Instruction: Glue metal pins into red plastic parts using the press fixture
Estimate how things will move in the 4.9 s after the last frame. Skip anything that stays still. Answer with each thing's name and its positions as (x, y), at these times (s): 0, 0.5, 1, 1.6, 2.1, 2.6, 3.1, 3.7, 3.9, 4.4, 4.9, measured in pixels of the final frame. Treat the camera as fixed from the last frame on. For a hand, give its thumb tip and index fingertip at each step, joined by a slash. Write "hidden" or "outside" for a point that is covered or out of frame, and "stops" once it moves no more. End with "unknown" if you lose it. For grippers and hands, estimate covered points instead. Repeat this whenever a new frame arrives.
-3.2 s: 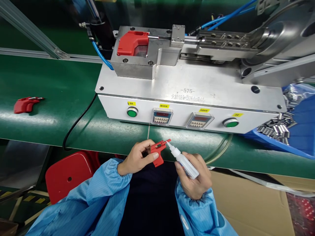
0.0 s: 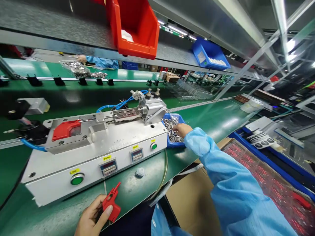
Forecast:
red plastic part: hidden (112, 203) (113, 203) (113, 191) (114, 191) (112, 192) (112, 191) (87, 201) (59, 179) (72, 109) (75, 115)
red plastic part with metal tip: (64, 130) (64, 130) (64, 130) (64, 130) (64, 130) (64, 130) (45, 110) (121, 131) stops
metal pin: hidden hidden (178, 124) (101, 115) (84, 110) hidden hidden hidden hidden hidden hidden
right hand: (173, 132)/(171, 132) (168, 132)/(169, 129) (174, 124)/(175, 121) (105, 116)/(108, 115) (88, 110)/(83, 112) (85, 111)/(85, 115) (68, 107)/(67, 109) (125, 128)/(122, 125) (130, 131)/(125, 126) (155, 139)/(150, 133) (145, 142)/(139, 138)

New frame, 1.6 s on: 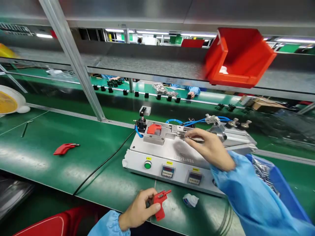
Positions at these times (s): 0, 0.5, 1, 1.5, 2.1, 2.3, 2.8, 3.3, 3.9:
red plastic part: (159, 203) (160, 205) (160, 205) (159, 203) (143, 193) (140, 165) (159, 122) (159, 126) (154, 128)
red plastic part with metal tip: (154, 128) (154, 128) (154, 128) (152, 120) (187, 154) (188, 157) stops
metal pin: (181, 135) (165, 125) hidden hidden hidden hidden hidden hidden hidden
left hand: (161, 203)/(157, 204) (161, 205)/(157, 206) (160, 203)/(156, 206) (160, 204)/(157, 205) (147, 190)/(149, 185) (145, 165)/(147, 158) (158, 125)/(157, 123) (158, 126)/(156, 124) (153, 130)/(152, 131)
right hand: (186, 137)/(185, 137) (168, 126)/(164, 126) (167, 127)/(164, 128) (160, 121)/(159, 122) (193, 153)/(189, 148) (200, 159)/(195, 152) (232, 185)/(224, 174) (217, 181)/(211, 172) (214, 180)/(208, 176)

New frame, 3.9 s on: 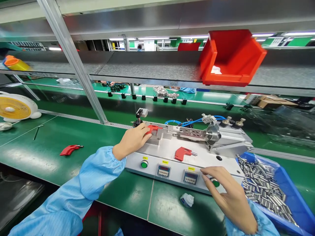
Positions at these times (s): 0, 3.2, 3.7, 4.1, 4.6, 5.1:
red plastic part: hidden hidden hidden hidden (160, 235) (151, 214)
left hand: (149, 131)/(148, 132) (157, 219)/(157, 214) (159, 216)/(158, 213) (164, 221)/(165, 224) outside/(167, 232) (148, 218)/(148, 216)

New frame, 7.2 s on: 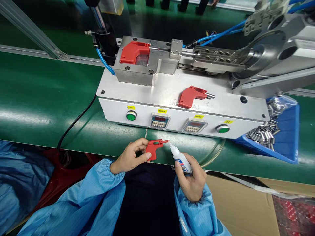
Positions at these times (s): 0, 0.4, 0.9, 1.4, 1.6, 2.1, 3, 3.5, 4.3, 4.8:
white glue bottle: (182, 161) (178, 160) (176, 159) (180, 161) (180, 161) (181, 162) (184, 158) (187, 151) stops
red plastic part: (154, 148) (153, 149) (152, 149) (152, 148) (154, 148) (155, 149) (152, 148) (150, 145) (146, 146) (147, 146)
left hand: (152, 153)/(152, 150) (151, 153)/(152, 150) (151, 153)/(151, 150) (151, 152)/(152, 150) (152, 154)/(152, 149) (153, 154)/(154, 149) (150, 153)/(151, 150) (148, 146)/(150, 145) (147, 147)/(145, 134) (145, 146)/(145, 134)
right hand: (176, 160)/(177, 154) (174, 159)/(175, 153) (173, 159)/(174, 152) (176, 161)/(177, 154) (175, 161)/(175, 155) (176, 161)/(177, 156) (179, 157)/(182, 151) (187, 154)/(190, 144) (250, 121)/(255, 120) (252, 119)/(256, 120)

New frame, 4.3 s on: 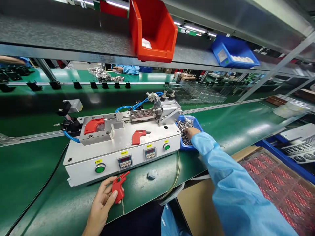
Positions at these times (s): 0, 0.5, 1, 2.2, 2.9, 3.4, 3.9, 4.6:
red plastic part: (118, 188) (119, 188) (120, 187) (118, 180) stops
metal pin: hidden hidden (182, 131) (107, 110) (107, 112) (105, 111) stops
left hand: (117, 188)/(114, 178) (116, 187)/(115, 177) (118, 188)/(117, 177) (115, 183)/(117, 170) (113, 184)/(117, 171) stops
right hand: (179, 132)/(181, 131) (179, 131)/(181, 130) (177, 129)/(179, 129) (110, 109)/(111, 112) (111, 112)/(110, 114) (112, 111)/(109, 113) (111, 111)/(109, 112) (110, 109)/(108, 112)

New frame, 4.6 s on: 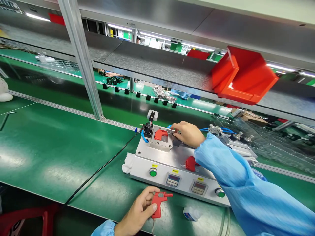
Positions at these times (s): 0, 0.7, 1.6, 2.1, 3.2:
red plastic part: (160, 134) (159, 135) (172, 160) (195, 161) (190, 161)
red plastic part: (157, 203) (156, 202) (145, 157) (165, 134) (160, 137)
left hand: (156, 203)/(158, 192) (155, 201)/(157, 190) (146, 158)/(147, 153) (163, 133)/(162, 137) (149, 176)/(152, 173)
right hand: (175, 132)/(171, 133) (166, 134)/(162, 135) (179, 158)/(177, 159) (204, 162)/(202, 163) (220, 196)/(217, 193)

